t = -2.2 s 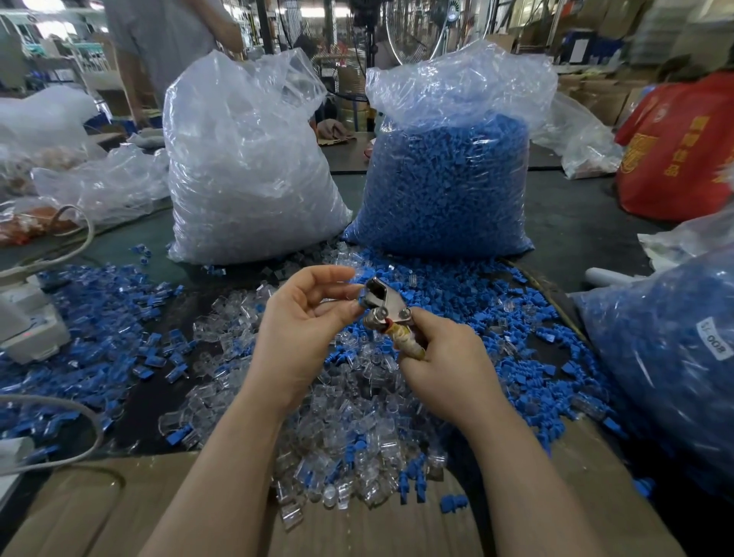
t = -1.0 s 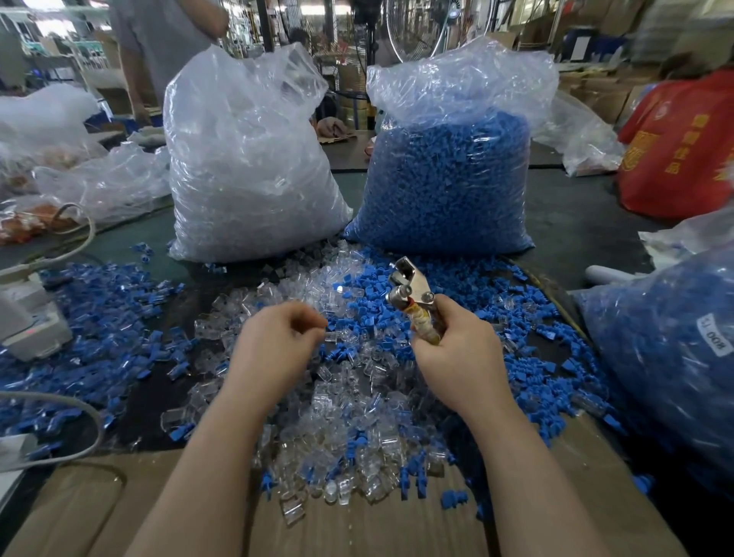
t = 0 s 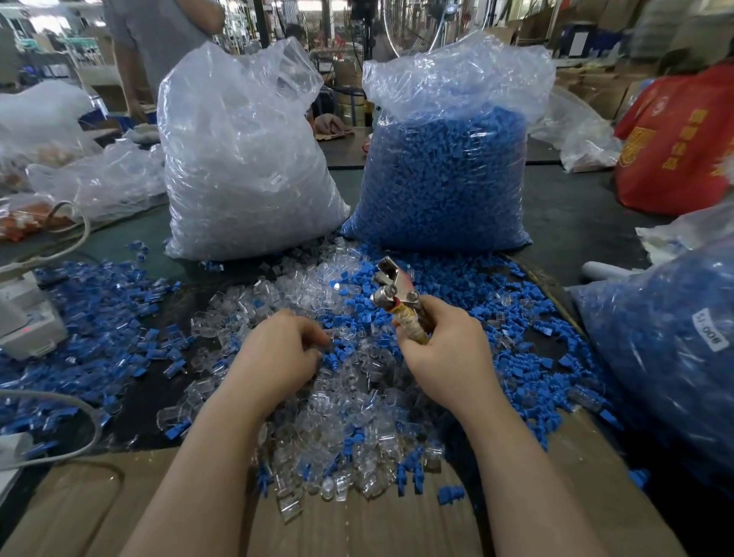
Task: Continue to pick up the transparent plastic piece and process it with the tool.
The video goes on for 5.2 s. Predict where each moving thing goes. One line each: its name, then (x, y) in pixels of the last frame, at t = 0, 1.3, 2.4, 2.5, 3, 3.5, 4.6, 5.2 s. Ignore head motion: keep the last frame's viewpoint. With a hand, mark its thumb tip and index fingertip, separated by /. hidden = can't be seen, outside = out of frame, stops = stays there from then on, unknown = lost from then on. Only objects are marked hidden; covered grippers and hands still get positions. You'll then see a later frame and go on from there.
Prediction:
metal pliers with taped handle: (401, 301) (407, 292) (407, 293) (407, 292) (428, 277) (419, 281) stops
small transparent plastic piece: hidden hidden hidden hidden (373, 314) (384, 317) (383, 301) (382, 297)
left hand: (318, 345)/(333, 345) (346, 370)/(370, 373) (353, 384)/(357, 381) (363, 364)/(364, 364) (375, 323)/(371, 308) (391, 330)/(378, 306) (388, 311)/(377, 296) (389, 308)/(374, 292)
right hand: (398, 331)/(402, 333) (394, 312)/(408, 326) (395, 316)/(402, 313) (393, 315)/(399, 310) (399, 303)/(401, 298) (389, 307)/(396, 303) (391, 305)/(395, 299) (391, 303)/(398, 311)

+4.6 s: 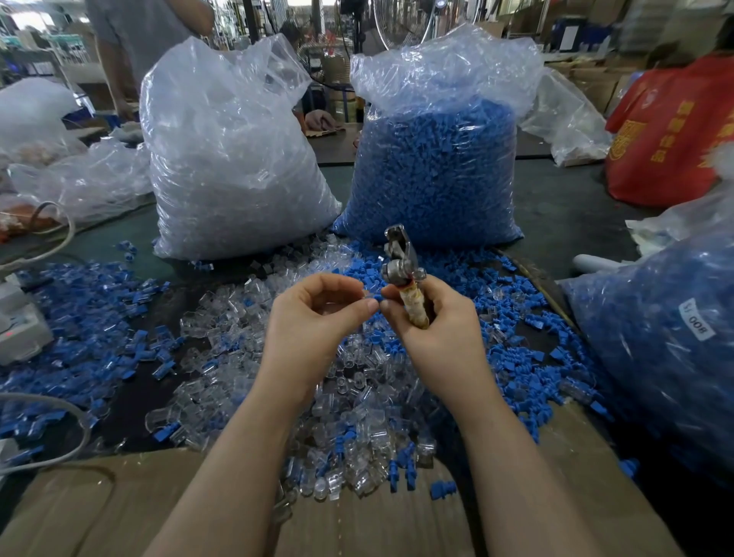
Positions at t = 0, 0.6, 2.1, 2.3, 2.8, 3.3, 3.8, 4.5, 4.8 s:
metal pliers with taped handle: (405, 276) (403, 276) (386, 307) (383, 306) (396, 296) (396, 297) (394, 297) (393, 292) (393, 291)
small transparent plastic piece: (372, 296) (370, 293) (360, 284) (357, 283) (125, 306) hidden hidden hidden hidden
left hand: (376, 307)/(365, 291) (377, 304)/(362, 288) (359, 289)/(343, 263) (356, 290)/(342, 263) (136, 300)/(143, 289) (175, 282)/(181, 283) (323, 348)/(333, 347) (356, 316)/(355, 296) (363, 320)/(358, 293)
right hand: (380, 301)/(383, 294) (379, 298)/(386, 306) (397, 340)/(382, 324) (392, 338)/(382, 325) (397, 329)/(400, 325) (395, 331)/(400, 325) (393, 328)/(399, 320) (373, 314)/(375, 314) (370, 313)/(374, 313)

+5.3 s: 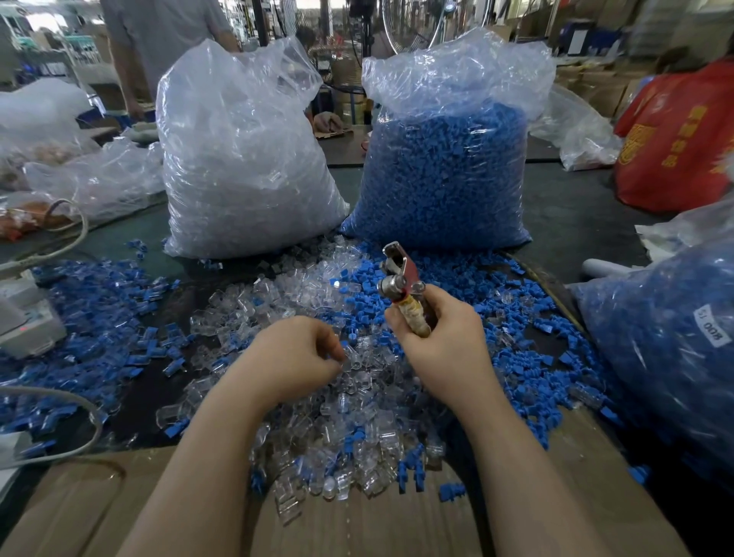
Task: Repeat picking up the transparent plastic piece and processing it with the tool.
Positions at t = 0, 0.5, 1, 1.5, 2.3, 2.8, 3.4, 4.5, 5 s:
metal pliers with taped handle: (405, 288) (404, 289) (416, 281) (402, 289) (409, 286) (405, 292) (410, 294) (396, 312) (406, 302)
small transparent plastic piece: hidden hidden (372, 311) (369, 315) (381, 305) (382, 307) (362, 288) (371, 293) (191, 283)
left hand: (342, 361)/(345, 363) (346, 359)/(347, 349) (377, 322)/(370, 304) (383, 324)/(373, 308) (385, 312)/(382, 298) (380, 313)/(385, 305) (366, 293)/(353, 269) (366, 301)/(361, 265) (191, 278)/(194, 278)
right hand: (386, 309)/(394, 314) (386, 310)/(394, 315) (390, 301)/(400, 312) (378, 311)/(386, 311) (389, 307)/(392, 313) (388, 319)/(389, 309) (394, 319)/(396, 313) (408, 345)/(390, 334) (407, 335)/(408, 327)

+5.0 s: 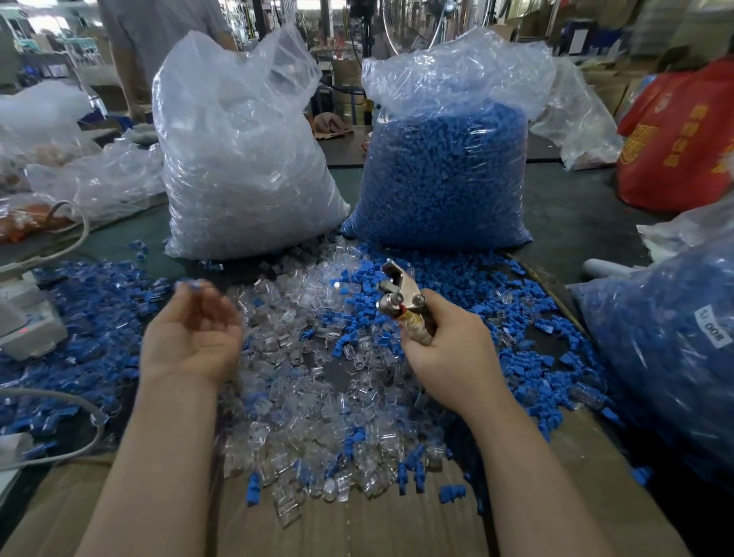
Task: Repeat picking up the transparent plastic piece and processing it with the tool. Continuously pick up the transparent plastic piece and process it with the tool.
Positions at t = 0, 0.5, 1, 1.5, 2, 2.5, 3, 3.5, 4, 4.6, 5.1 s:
metal pliers with taped handle: (406, 303) (406, 303) (403, 304) (400, 306) (400, 307) (400, 303) (406, 296) (421, 288) stops
small transparent plastic piece: (192, 285) (164, 290) hidden hidden hidden hidden hidden hidden hidden hidden hidden
left hand: (192, 279)/(194, 280) (163, 282)/(170, 287) (343, 345)/(345, 326) (338, 346)/(352, 338) (348, 351)/(362, 341) (347, 330)/(374, 319) (358, 329)/(360, 319) (391, 362)/(405, 361) (398, 367)/(397, 356) (403, 365)/(408, 351) (394, 339)/(387, 344)
right hand: (407, 335)/(408, 328) (407, 334)/(405, 324) (402, 334)/(401, 327) (402, 335)/(402, 328) (401, 334)/(402, 327) (399, 332)/(401, 331) (390, 317)/(393, 316) (403, 309)/(410, 314) (405, 308)/(413, 317) (406, 307)/(414, 319) (400, 313)/(406, 313)

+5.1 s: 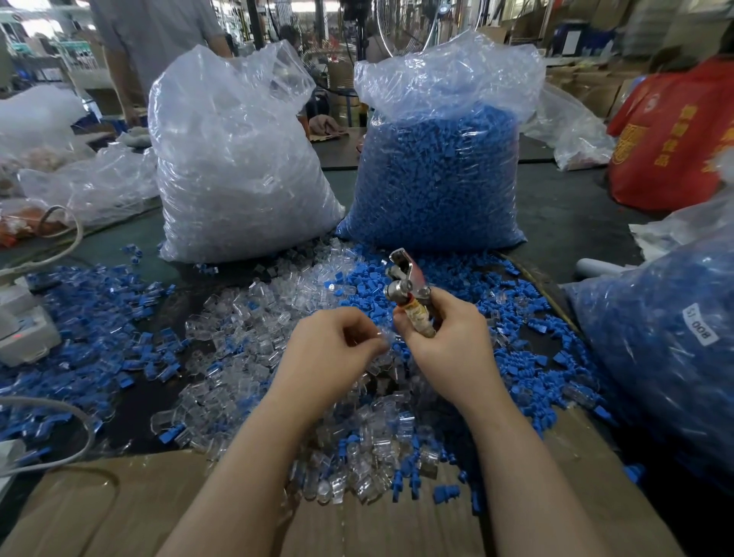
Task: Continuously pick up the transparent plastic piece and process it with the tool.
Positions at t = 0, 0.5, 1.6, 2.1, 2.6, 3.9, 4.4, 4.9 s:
left hand: (388, 340)/(381, 346) (357, 324)/(350, 336) (387, 320)/(392, 324) (379, 312)/(371, 306) (329, 357)/(355, 353) (371, 314)/(377, 298) (382, 316)/(383, 295) (382, 312)/(383, 292)
right hand: (393, 314)/(400, 314) (402, 310)/(408, 314) (397, 314)/(405, 315) (383, 320)/(384, 307) (395, 322)/(398, 315) (384, 301)/(393, 299) stops

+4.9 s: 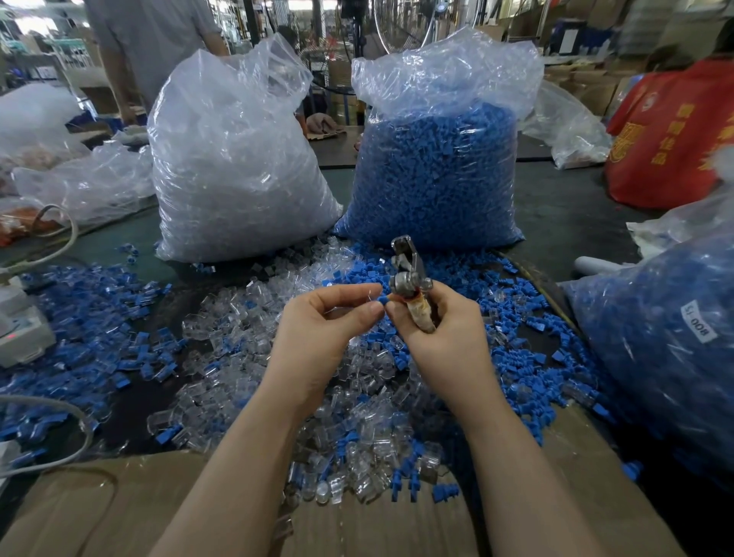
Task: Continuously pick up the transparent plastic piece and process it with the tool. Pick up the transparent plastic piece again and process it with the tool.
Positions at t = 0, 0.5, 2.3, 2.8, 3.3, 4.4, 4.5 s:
metal pliers with taped handle: (411, 285) (401, 302) (405, 299) (404, 299) (400, 300) (405, 290) (405, 290)
small transparent plastic piece: (376, 296) (363, 287) hidden hidden hidden hidden hidden
left hand: (380, 310)/(380, 290) (363, 296)/(355, 266) unknown
right hand: (384, 303)/(387, 297) (387, 326)/(386, 318) (399, 325)/(398, 322) (397, 326)/(396, 320) (388, 322)/(391, 321) (382, 306)/(390, 314) (383, 305)/(390, 313)

